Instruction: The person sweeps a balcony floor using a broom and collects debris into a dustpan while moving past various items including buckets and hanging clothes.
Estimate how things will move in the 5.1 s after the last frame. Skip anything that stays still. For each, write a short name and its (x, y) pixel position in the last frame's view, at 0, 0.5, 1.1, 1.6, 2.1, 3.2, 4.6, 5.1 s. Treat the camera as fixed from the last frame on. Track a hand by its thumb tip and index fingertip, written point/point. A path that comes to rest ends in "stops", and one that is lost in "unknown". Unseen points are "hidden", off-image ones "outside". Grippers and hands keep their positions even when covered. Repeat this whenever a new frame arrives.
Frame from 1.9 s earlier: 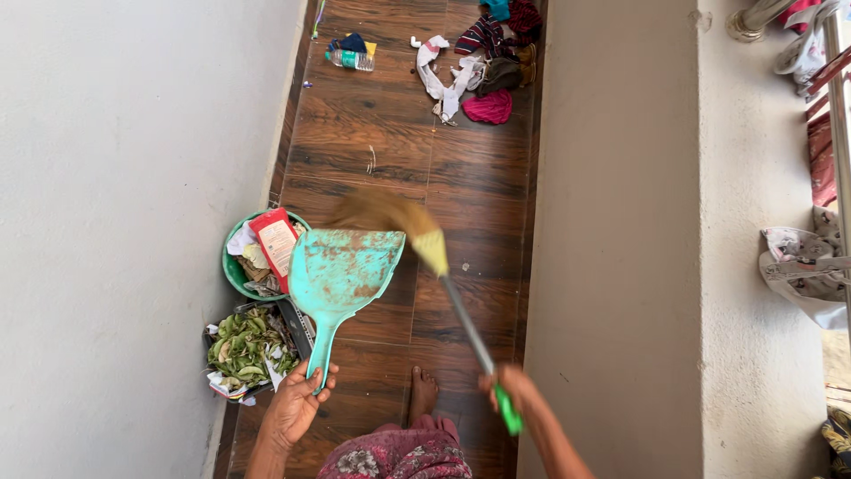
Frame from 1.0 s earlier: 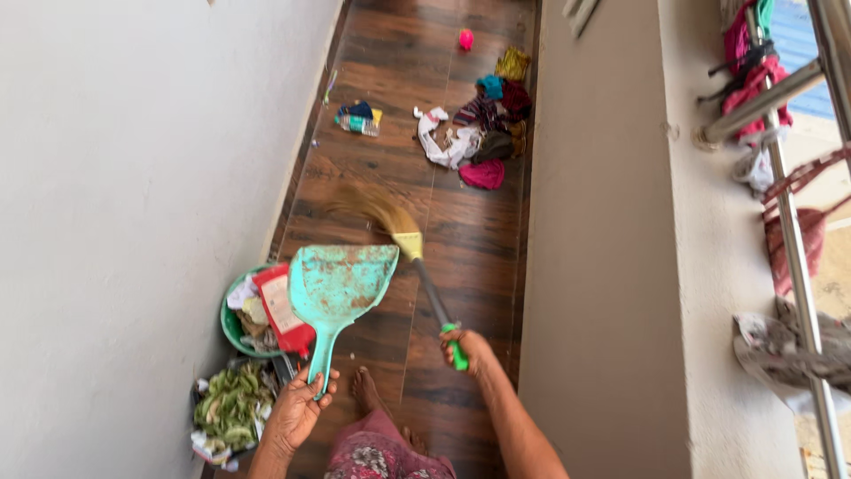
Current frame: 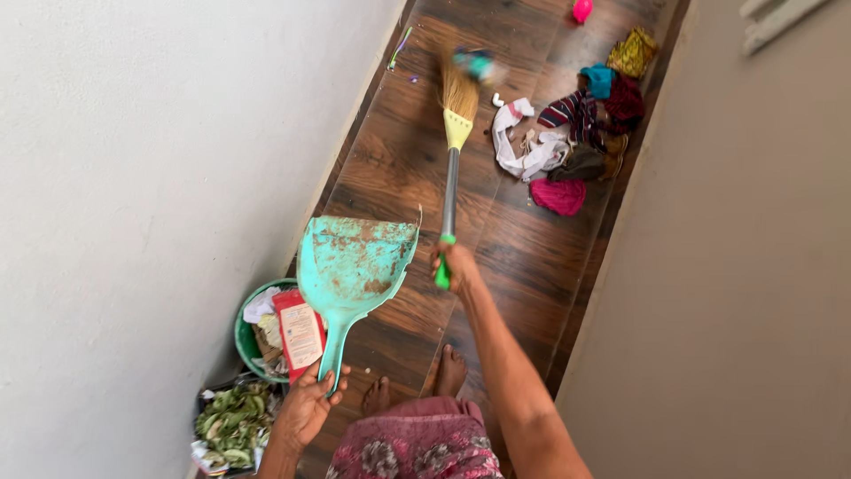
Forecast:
turquoise dustpan: (352, 266) (344, 265) (339, 265) (346, 258) (380, 254) (372, 251) (426, 146) (458, 139)
grass broom with green grip: (453, 157) (437, 141) (438, 129) (432, 155) (462, 243) (453, 147) (531, 170) (543, 229)
plastic water bottle: (480, 67) (558, 15) stops
small navy and yellow cloth: (468, 57) (516, 67) (516, 67) (516, 67) (516, 67) (516, 67) outside outside
green toothbrush: (399, 48) (409, 42) (424, 33) (433, 54) (433, 54) (433, 54) outside outside
white cloth: (525, 144) (525, 144) (525, 144) (525, 144) (525, 144) (525, 144) (551, 88) (552, 80)
dark striped cloth: (570, 113) (570, 113) (570, 113) (570, 113) (570, 113) (570, 113) (568, 89) (579, 65)
left hand: (332, 372)/(340, 360) (319, 371)/(329, 360) (311, 373)/(322, 361) (321, 363)/(331, 351) (354, 355)/(362, 348) (342, 351)/(352, 343) (393, 228)/(400, 224) (420, 211)/(428, 209)
right hand: (434, 246)/(434, 248) (427, 230)/(428, 229) (419, 215)/(424, 216) (427, 245)/(421, 253) (494, 339)/(495, 343) (449, 245)/(448, 245) (536, 259)/(537, 251) (522, 303)/(521, 305)

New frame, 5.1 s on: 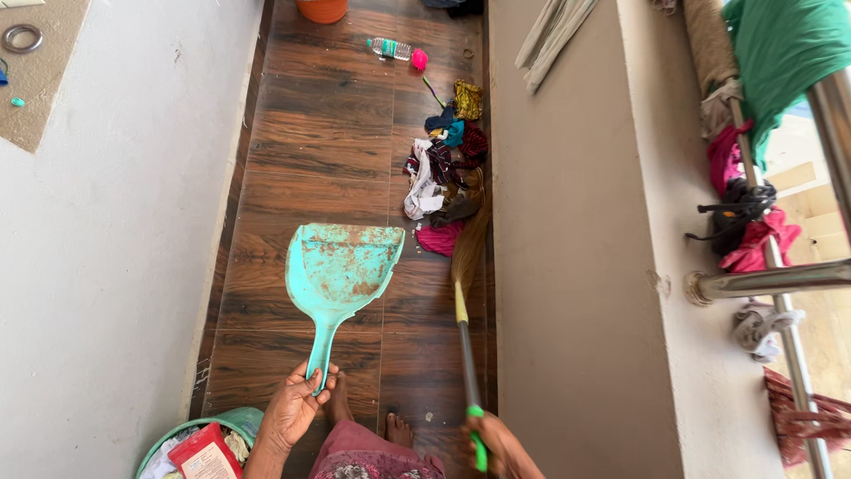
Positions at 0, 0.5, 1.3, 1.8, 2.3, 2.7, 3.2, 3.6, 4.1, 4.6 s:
turquoise dustpan: (340, 270) (318, 235) (331, 280) (325, 259) (335, 243) (357, 240) (374, 228) (357, 216) (355, 146) (347, 94)
grass broom with green grip: (463, 326) (446, 187) (459, 265) (476, 295) (501, 214) (489, 241) (494, 216) (531, 179) (543, 139) (513, 55)
white cloth: (422, 182) (398, 142) (402, 157) (426, 124) (420, 260) stops
magenta cloth: (439, 237) (421, 139) (456, 181) (456, 181) (461, 164) (488, 278) stops
dark striped cloth: (444, 162) (410, 119) (416, 139) (442, 117) (465, 109) stops
dark olive cloth: (456, 208) (430, 115) (456, 156) (456, 156) (469, 143) (482, 250) stops
teal cloth: (453, 133) (430, 89) (457, 131) stops
left hand: (319, 370)/(329, 361) (301, 331)/(311, 322) (313, 382)/(323, 372) (313, 357)/(324, 351) (322, 345)/(331, 329) (340, 343)/(345, 329) (334, 331)/(340, 316) (343, 297)/(342, 295) (352, 237)/(344, 229) (342, 185)/(338, 183)
right hand: (465, 421)/(465, 422) (466, 233)/(460, 235) (486, 358)/(488, 364) (516, 406)/(517, 397) (516, 308)/(513, 315) (484, 324)/(490, 325) (486, 309)/(495, 313) (519, 292)/(514, 294) (531, 261)/(530, 259) (508, 198)/(508, 191)

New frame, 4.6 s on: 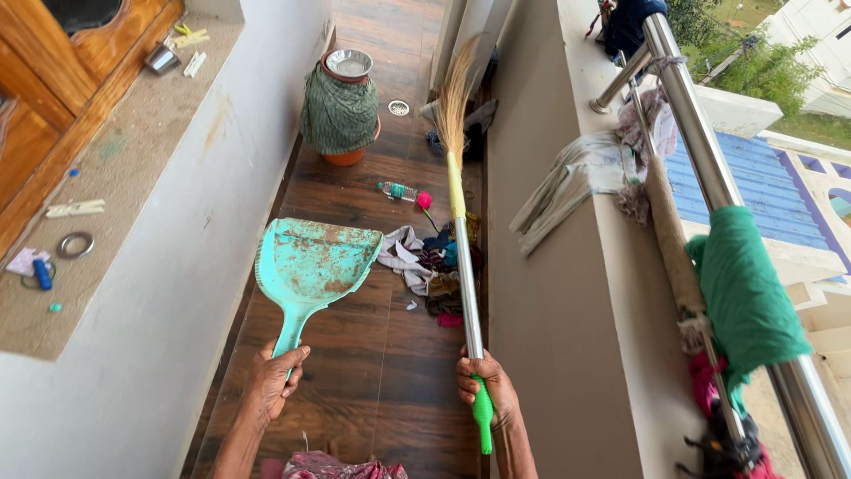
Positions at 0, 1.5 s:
turquoise dustpan: (315, 263) (323, 74)
grass broom with green grip: (461, 233) (408, 49)
left hand: (305, 350)/(302, 346) (320, 137)/(314, 138)
right hand: (466, 360)/(466, 351) (423, 150)/(422, 151)

